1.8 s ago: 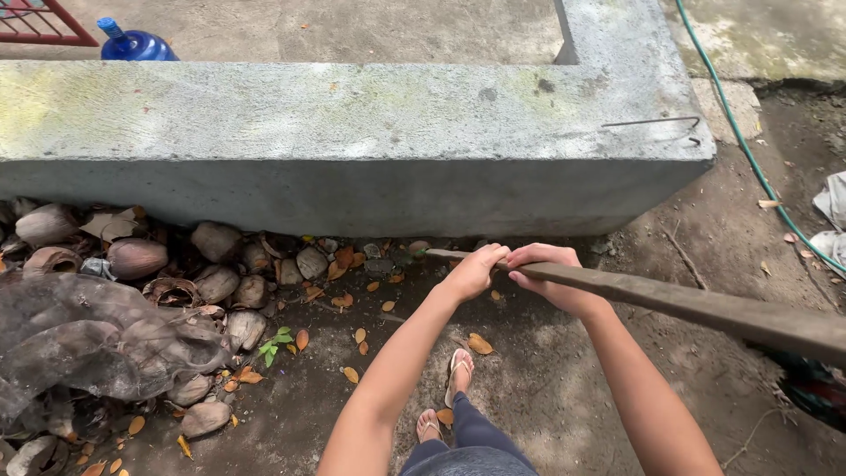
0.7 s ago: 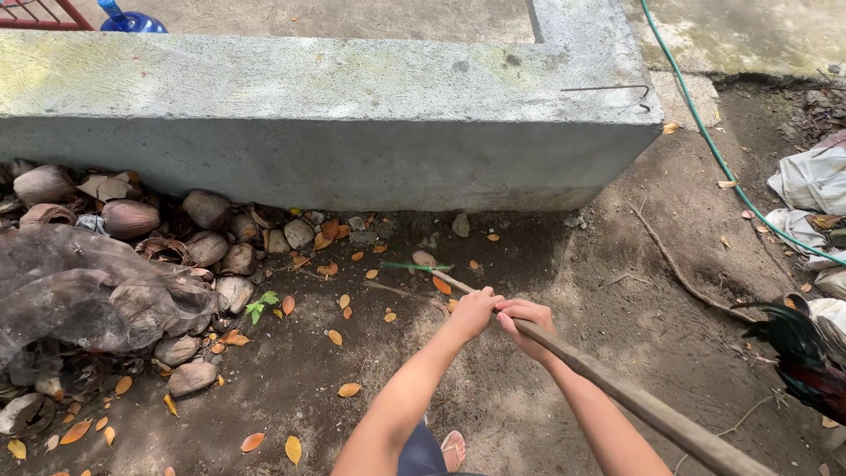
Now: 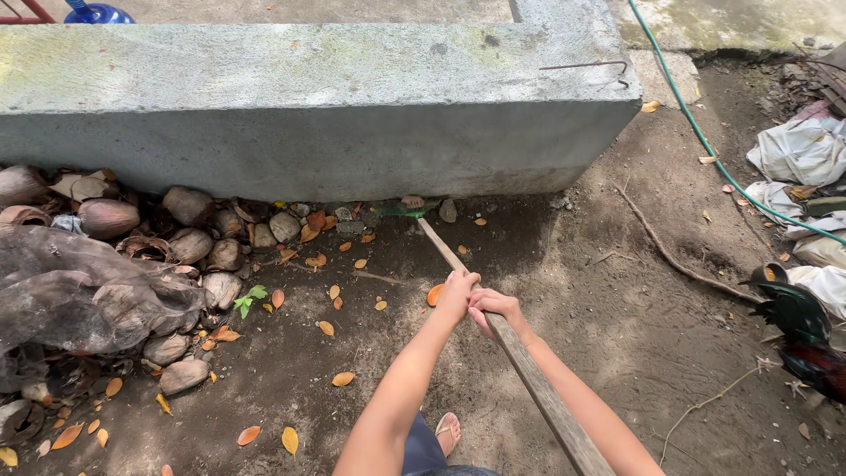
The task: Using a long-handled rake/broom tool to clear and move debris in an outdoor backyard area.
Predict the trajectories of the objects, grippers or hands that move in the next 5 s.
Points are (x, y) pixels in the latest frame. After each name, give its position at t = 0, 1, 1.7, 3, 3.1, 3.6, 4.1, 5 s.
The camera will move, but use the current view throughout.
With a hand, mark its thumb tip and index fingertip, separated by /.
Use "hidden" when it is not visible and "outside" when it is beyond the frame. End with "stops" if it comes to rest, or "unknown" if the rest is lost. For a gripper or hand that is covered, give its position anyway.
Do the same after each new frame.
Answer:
long wooden-handled rake with green head: (492, 317) (581, 349) (631, 379) (767, 213) (778, 200) (812, 154) outside outside
left hand: (477, 289)/(478, 280) (567, 314)/(573, 307) (605, 343)/(611, 337) (766, 192)/(788, 194) (785, 176)/(804, 179) (831, 127)/(842, 130) outside outside
right hand: (471, 307)/(472, 307) (569, 327)/(570, 328) (625, 364)/(625, 375) (782, 197)/(776, 197) (787, 190)/(780, 191) (804, 139)/(796, 142) outside/(838, 115) outside

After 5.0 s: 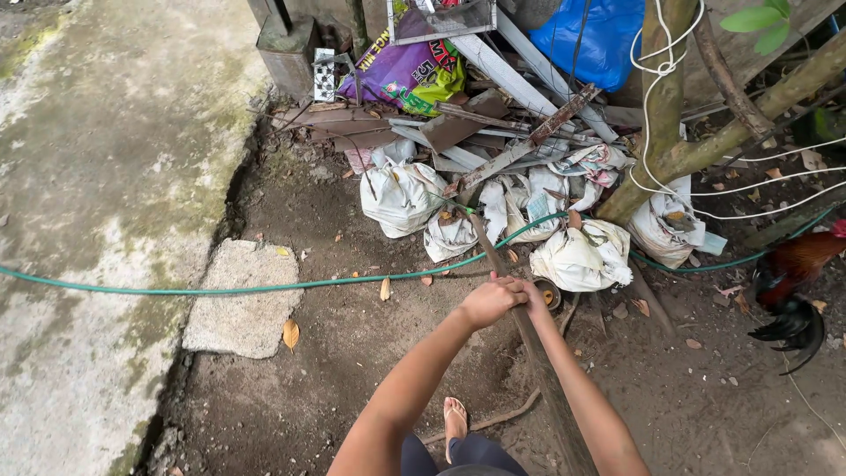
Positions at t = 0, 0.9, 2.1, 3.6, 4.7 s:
long wooden-handled rake with green head: (521, 315) (486, 330) (444, 266) (305, 327) (354, 304)
left hand: (509, 304)/(522, 299) (469, 314)/(482, 310) (435, 245)/(441, 234) (282, 312)/(302, 286) (335, 280)/(351, 259)
right hand: (517, 276)/(509, 277) (490, 285)/(482, 292) (468, 241)/(462, 240) (340, 291)/(339, 299) (376, 270)/(375, 282)

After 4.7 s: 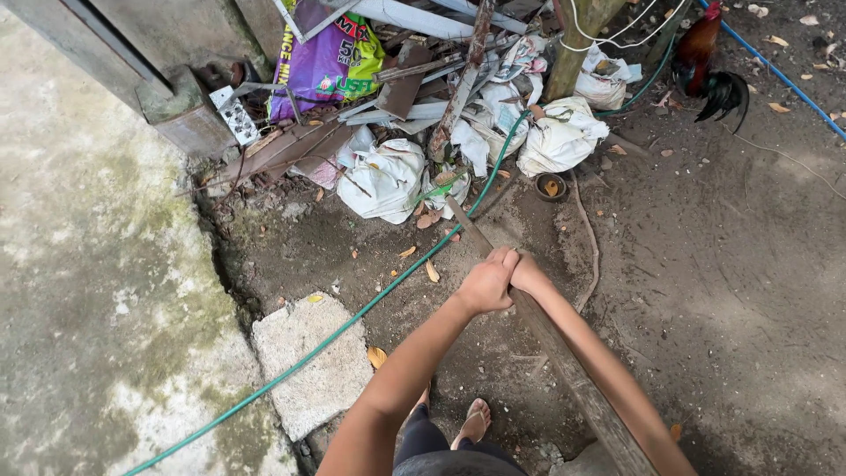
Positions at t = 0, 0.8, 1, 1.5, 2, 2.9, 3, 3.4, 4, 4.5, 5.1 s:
long wooden-handled rake with green head: (521, 300) (487, 355) (436, 350) (346, 309) (319, 281) (336, 264) (334, 260) (342, 270) (376, 304) (434, 354) (382, 312)
left hand: (511, 289)/(514, 262) (476, 363)/(476, 331) (416, 350)/(414, 332) (320, 312)/(317, 280) (288, 280)/(270, 260) (294, 259)/(292, 255) (294, 254)/(287, 252) (302, 257)/(312, 259) (328, 287)/(337, 282) (390, 349)/(400, 340) (333, 307)/(335, 294)
right hand: (497, 263)/(500, 274) (459, 327)/(468, 332) (410, 323)/(407, 323) (325, 288)/(325, 289) (292, 275)/(291, 276) (301, 256)/(307, 256) (297, 252)/(306, 244) (314, 266)/(318, 260) (338, 292)/(346, 289) (406, 337)/(400, 330) (347, 300)/(333, 295)

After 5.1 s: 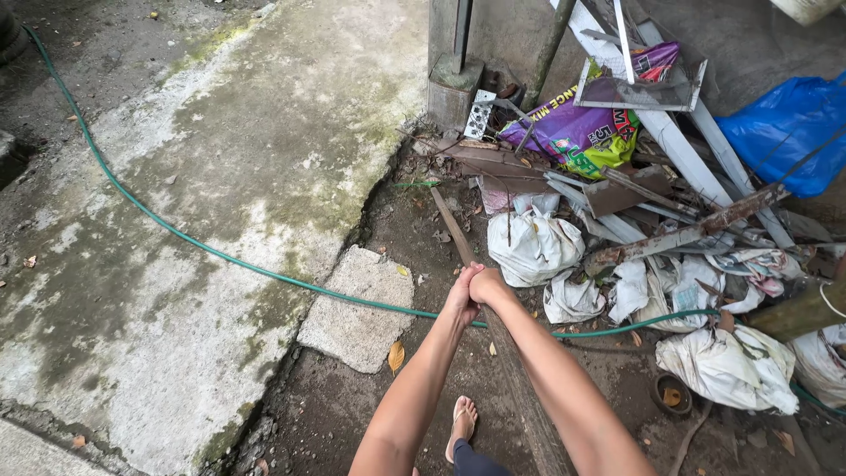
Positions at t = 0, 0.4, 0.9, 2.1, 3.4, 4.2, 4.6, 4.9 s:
long wooden-handled rake with green head: (489, 311) (486, 264) (474, 236) (553, 362) (483, 254) (522, 317) (539, 339) (529, 343)
left hand: (480, 264)/(482, 263) (477, 220)/(464, 226) (468, 190)/(471, 198) (545, 317)/(549, 319) (482, 213)/(469, 217) (513, 269)/(520, 276) (533, 289)/(526, 285) (531, 299)/(526, 296)
right hand: (470, 283)/(464, 272) (469, 240)/(469, 225) (462, 209)/(466, 209) (541, 348)/(530, 331) (473, 233)/(476, 217) (513, 302)/(512, 301) (518, 301)/(515, 287) (517, 321)/(511, 309)

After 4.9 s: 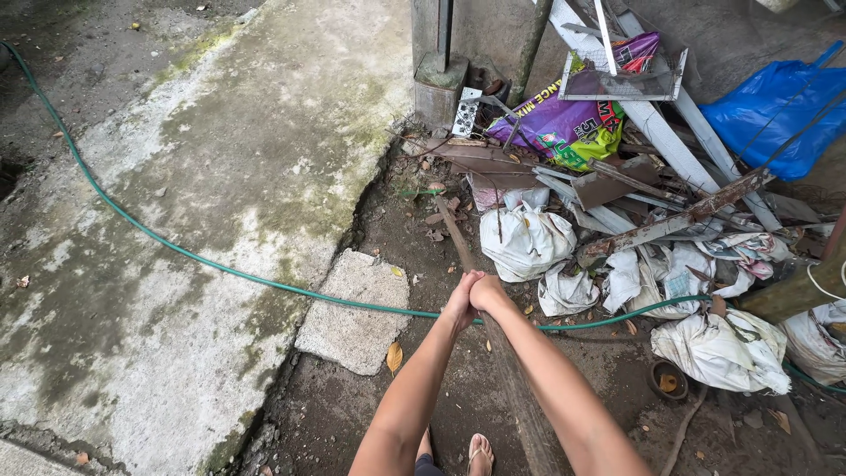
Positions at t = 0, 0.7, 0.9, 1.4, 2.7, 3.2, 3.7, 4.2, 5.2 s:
long wooden-handled rake with green head: (486, 316) (526, 367) (538, 390) (596, 432) outside (646, 369) (619, 340) (655, 421) outside
left hand: (482, 271)/(480, 269) (523, 322)/(531, 325) (534, 346)/(541, 349) (599, 399)/(602, 397) outside/(712, 464) (654, 333)/(603, 322) (627, 305)/(611, 300) (658, 382)/(656, 384) outside/(655, 437)
right hand: (477, 297)/(472, 286) (509, 348)/(498, 326) (517, 366)/(508, 350) (564, 397)/(553, 380) outside/(676, 452) (621, 338)/(609, 316) (588, 317)/(581, 310) (626, 391)/(602, 373) outside/(692, 450)

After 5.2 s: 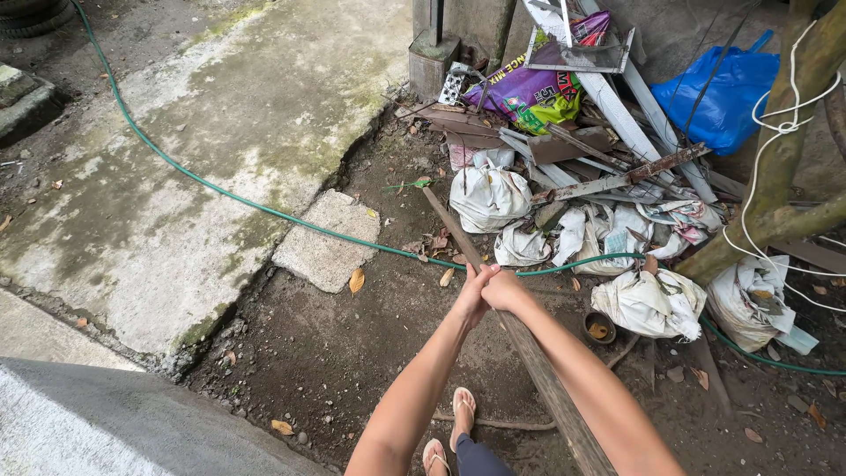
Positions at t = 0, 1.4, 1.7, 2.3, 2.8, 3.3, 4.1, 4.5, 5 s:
long wooden-handled rake with green head: (505, 315) (459, 224) (463, 243) (465, 234) (459, 228) (484, 277) (532, 376) (517, 379) (480, 299)
left hand: (495, 265)/(467, 263) (461, 184)/(459, 194) (463, 199)/(458, 209) (466, 196)/(446, 202) (463, 192)/(445, 196) (484, 239)/(463, 240) (508, 314)/(519, 323) (491, 319)/(495, 321) (457, 260)/(460, 260)
right hand: (487, 289)/(482, 262) (450, 202)/(448, 193) (455, 217)/(452, 211) (455, 207)/(455, 198) (454, 200)/(452, 197) (471, 250)/(471, 244) (505, 359)/(501, 345) (493, 369)/(488, 328) (451, 281)/(449, 274)

